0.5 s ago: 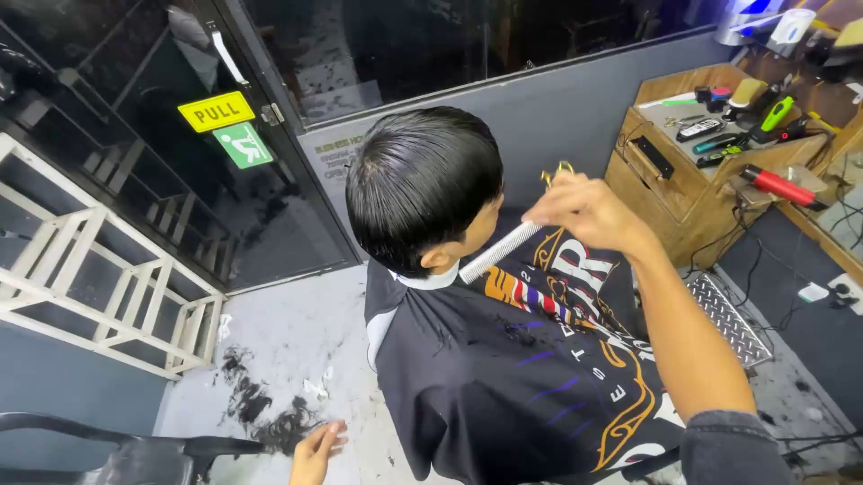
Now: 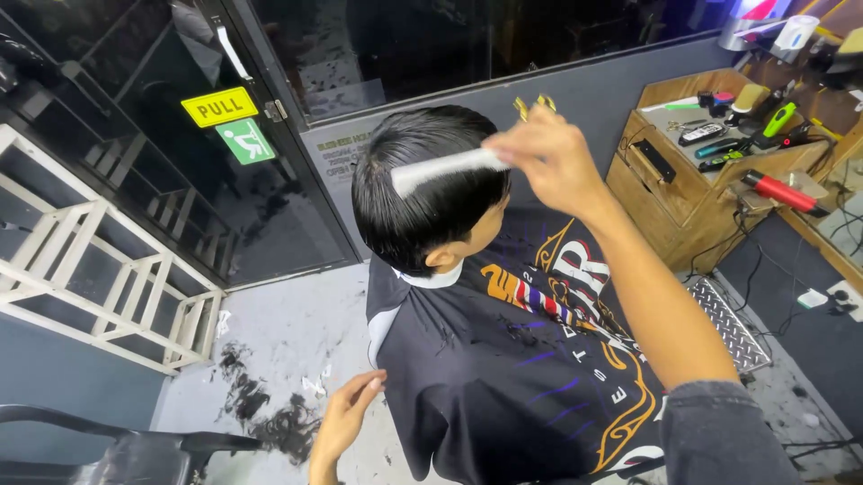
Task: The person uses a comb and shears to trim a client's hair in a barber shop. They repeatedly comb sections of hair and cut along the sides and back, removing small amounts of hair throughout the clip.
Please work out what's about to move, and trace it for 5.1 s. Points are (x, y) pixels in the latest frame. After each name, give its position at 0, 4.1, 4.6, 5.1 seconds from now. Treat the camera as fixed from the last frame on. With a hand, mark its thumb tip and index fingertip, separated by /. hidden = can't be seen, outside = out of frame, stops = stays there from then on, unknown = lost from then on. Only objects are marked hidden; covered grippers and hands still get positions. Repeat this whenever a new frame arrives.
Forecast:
white barber comb: (453, 167) (391, 99) (365, 99) (377, 89)
gold-handled hair shears: (537, 112) (323, 89) (302, 89) (299, 62)
right hand: (500, 147)/(485, 147) (358, 109)/(365, 99) (344, 106)/(344, 105) (322, 88)/(343, 76)

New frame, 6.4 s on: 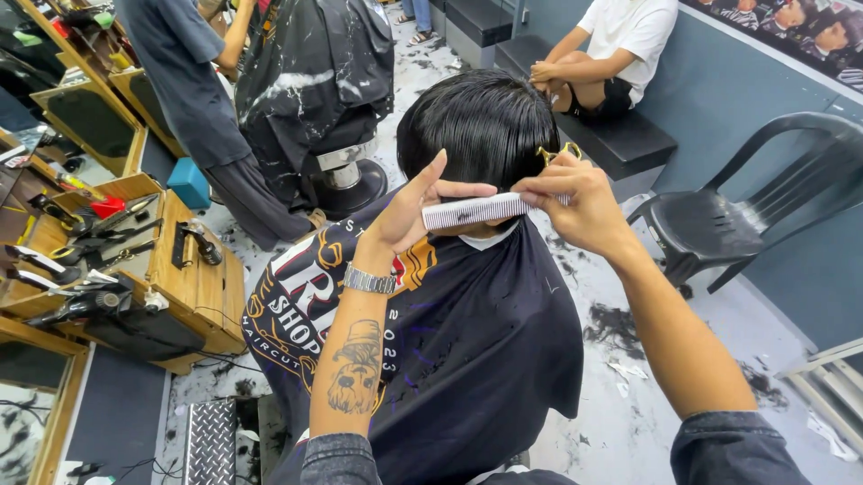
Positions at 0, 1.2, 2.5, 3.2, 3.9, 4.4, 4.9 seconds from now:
white barber comb: (483, 209) (428, 232) (433, 226) (431, 222) (417, 242) (458, 267) (447, 175)
gold-handled hair shears: (560, 158) (490, 276) (490, 247) (486, 249) (533, 285) (528, 262) (529, 181)
left hand: (436, 154)/(496, 192) (436, 187)/(484, 189) (444, 184)/(491, 189) (443, 183)/(486, 188) (437, 207)/(469, 215) (431, 238)/(474, 252) (366, 236)/(405, 238)
right hand: (519, 197)/(517, 192) (486, 305)/(478, 268) (494, 279)/(487, 251) (491, 284)/(482, 259) (524, 292)/(519, 263) (515, 285)/(505, 261) (502, 206)/(486, 193)

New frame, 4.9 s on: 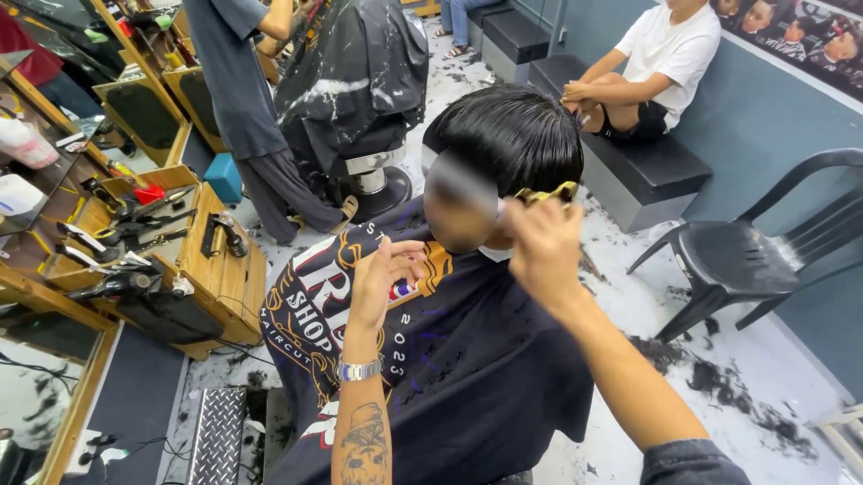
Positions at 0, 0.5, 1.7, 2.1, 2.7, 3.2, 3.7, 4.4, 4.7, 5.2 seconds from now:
white barber comb: (467, 186) (506, 143) (441, 236) (418, 245) (416, 243) (415, 241) (414, 240) (411, 306) (510, 166) (510, 142)
gold-handled hair shears: (547, 198) (604, 136) (489, 241) (598, 248) (489, 248) (483, 244) (479, 247) (475, 314) (599, 203) (601, 171)
left hand: (384, 239)/(421, 244) (401, 236)/(440, 244) (431, 162)/(479, 198) (426, 183)/(469, 200) (425, 182)/(468, 200) (424, 181)/(467, 199) (422, 181)/(464, 200) (378, 252)/(434, 268) (307, 303)/(368, 277) (345, 333)/(365, 315)
right hand: (519, 220)/(504, 206) (561, 156)/(554, 151) (467, 267)/(461, 255) (597, 250)/(600, 226) (512, 280)/(504, 252) (504, 275)/(497, 246) (502, 276)/(492, 249) (449, 336)/(438, 307) (555, 214)/(547, 203) (558, 179)/(547, 169)

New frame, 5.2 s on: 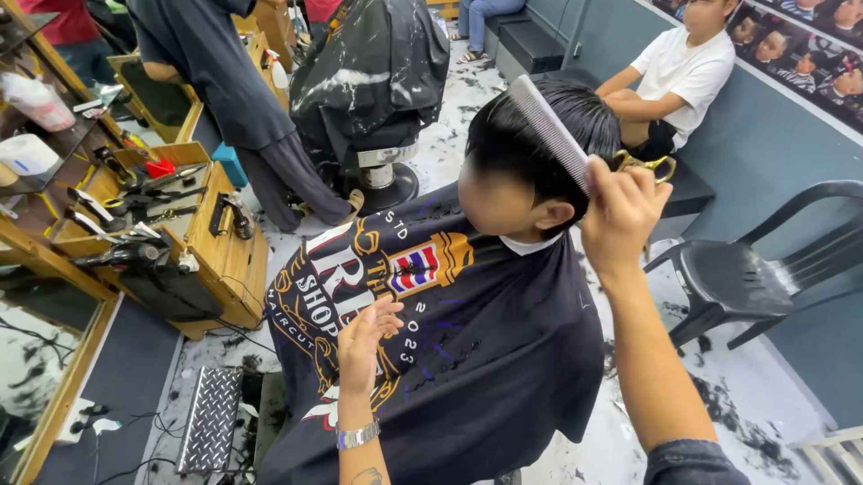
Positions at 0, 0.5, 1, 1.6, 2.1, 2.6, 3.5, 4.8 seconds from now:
white barber comb: (554, 135) (537, 118) (544, 108) (524, 172) (499, 271) (686, 240) (583, 119) (515, 167)
gold-handled hair shears: (642, 168) (614, 144) (619, 140) (614, 183) (579, 222) (711, 307) (596, 70) (494, 125)
left hand: (371, 312)/(389, 297) (362, 364)/(345, 342) (316, 426)/(303, 413) (350, 426)/(340, 408) (403, 418)/(392, 398) (626, 188)/(632, 168) (587, 94)/(570, 102) (553, 90)/(552, 80)
right hand: (598, 174)/(589, 163) (567, 153)/(564, 155) (567, 149)/(565, 143) (604, 206)/(566, 201) (567, 255)/(548, 251) (696, 266)/(690, 260) (594, 93)/(592, 99) (504, 134)/(504, 147)

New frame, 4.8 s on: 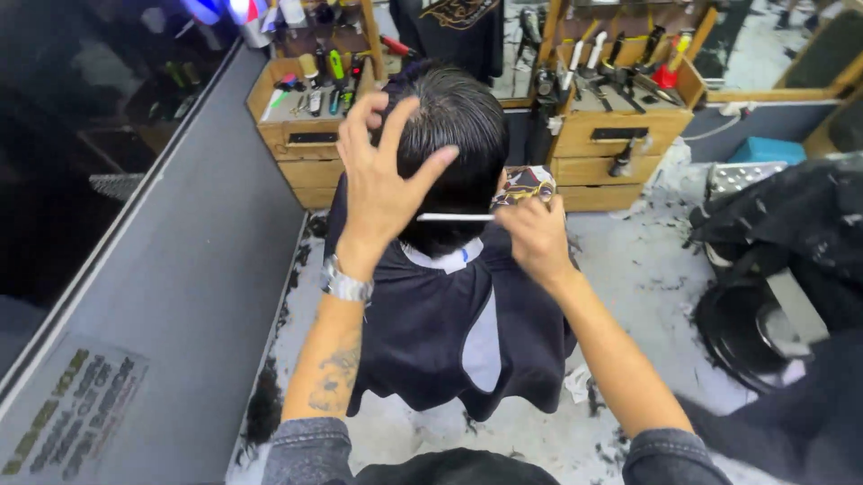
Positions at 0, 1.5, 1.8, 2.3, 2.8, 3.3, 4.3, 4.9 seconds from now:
white barber comb: (458, 217) (415, 280) (512, 188) (469, 162) (409, 285) (453, 168) (489, 193) (481, 195)
gold-handled hair shears: (526, 195) (489, 241) (575, 177) (533, 175) (476, 220) (526, 86) (539, 122) (532, 126)
left hand: (451, 150)/(417, 108) (305, 328)/(304, 316) (313, 254)/(297, 241) (497, 126)/(477, 25) (424, 181)/(381, 56) (423, 168)/(373, 40) (428, 180)/(485, 172) (468, 204)/(503, 200)
right hand: (517, 212)/(499, 216) (478, 267)/(454, 263) (548, 195)/(544, 193) (506, 183)/(495, 185) (464, 250)/(436, 256) (506, 120)/(483, 134) (517, 163)/(508, 160) (511, 165)/(505, 164)

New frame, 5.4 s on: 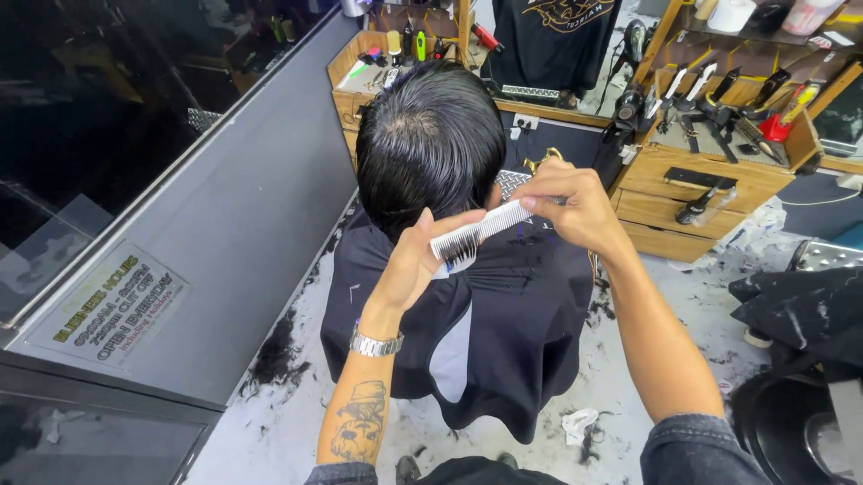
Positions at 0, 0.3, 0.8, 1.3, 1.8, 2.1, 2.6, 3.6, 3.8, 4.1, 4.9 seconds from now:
white barber comb: (483, 228) (489, 265) (430, 289) (431, 287) (431, 285) (431, 283) (431, 284) (428, 286) (422, 310) (429, 317) (424, 190)
gold-handled hair shears: (545, 163) (544, 199) (616, 241) (520, 292) (508, 290) (500, 286) (498, 288) (525, 311) (535, 294) (483, 298) (477, 227)
left hand: (427, 210)/(483, 213) (430, 224)/(482, 231) (436, 244)/(477, 236) (438, 244)/(481, 238) (438, 244)/(481, 236) (438, 244)/(481, 237) (441, 244)/(483, 237) (440, 247)/(481, 240) (443, 277)/(474, 283) (425, 293)/(472, 302) (455, 197)/(413, 84)
right hand: (518, 201)/(510, 196) (523, 235)/(513, 232) (629, 250)/(640, 224) (552, 321)/(531, 294) (538, 320)/(521, 293) (530, 313)/(511, 286) (528, 315)/(510, 288) (526, 330)/(516, 285) (543, 315)/(544, 307) (462, 334)/(455, 318) (444, 227)/(439, 211)

